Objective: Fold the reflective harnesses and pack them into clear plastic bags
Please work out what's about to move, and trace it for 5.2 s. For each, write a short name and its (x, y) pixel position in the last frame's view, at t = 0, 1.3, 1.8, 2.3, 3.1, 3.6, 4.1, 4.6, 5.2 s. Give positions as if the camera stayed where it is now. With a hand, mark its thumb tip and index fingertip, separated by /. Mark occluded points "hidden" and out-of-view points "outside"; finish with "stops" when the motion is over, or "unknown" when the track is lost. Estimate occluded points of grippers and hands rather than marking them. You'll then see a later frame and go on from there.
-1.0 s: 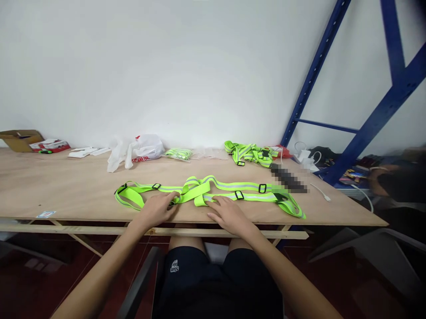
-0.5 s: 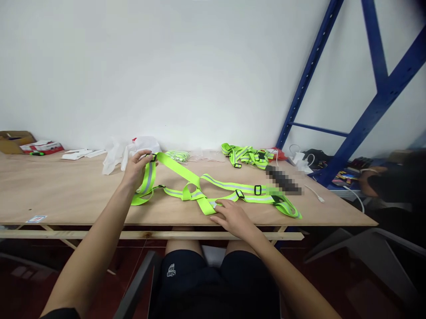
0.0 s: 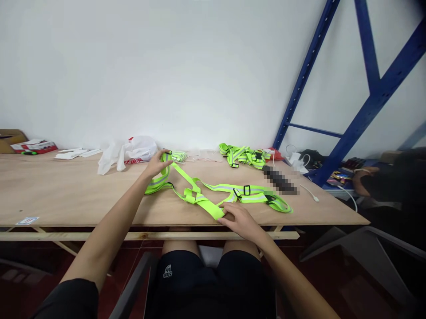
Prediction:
left hand: (173, 160)/(171, 152) (180, 186)/(176, 192) (176, 185)/(173, 191) (178, 188)/(175, 194) (185, 182)/(183, 188) (199, 195)/(199, 195) (183, 204)/(194, 188) (156, 180)/(153, 181) (171, 162)/(168, 155)
right hand: (217, 218)/(222, 219) (230, 190)/(233, 198) (226, 202)/(222, 200) (221, 206)/(217, 200) (216, 213)/(216, 206) (217, 209)/(210, 201) (212, 211)/(209, 210) (215, 203)/(213, 207) (212, 215)/(213, 208)

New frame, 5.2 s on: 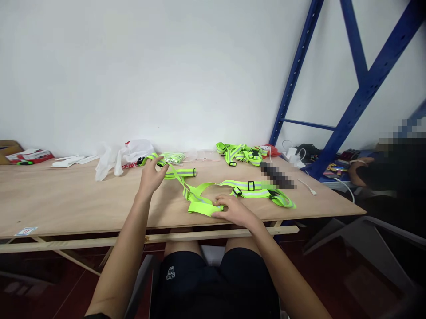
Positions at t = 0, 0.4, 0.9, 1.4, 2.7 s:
left hand: (167, 164)/(164, 158) (162, 163)/(162, 163) (153, 184)/(157, 182) (200, 198)/(201, 192) (207, 201)/(209, 201)
right hand: (211, 214)/(212, 207) (219, 205)/(214, 197) (227, 202)/(224, 201) (225, 203)/(219, 203) (231, 192)/(236, 199)

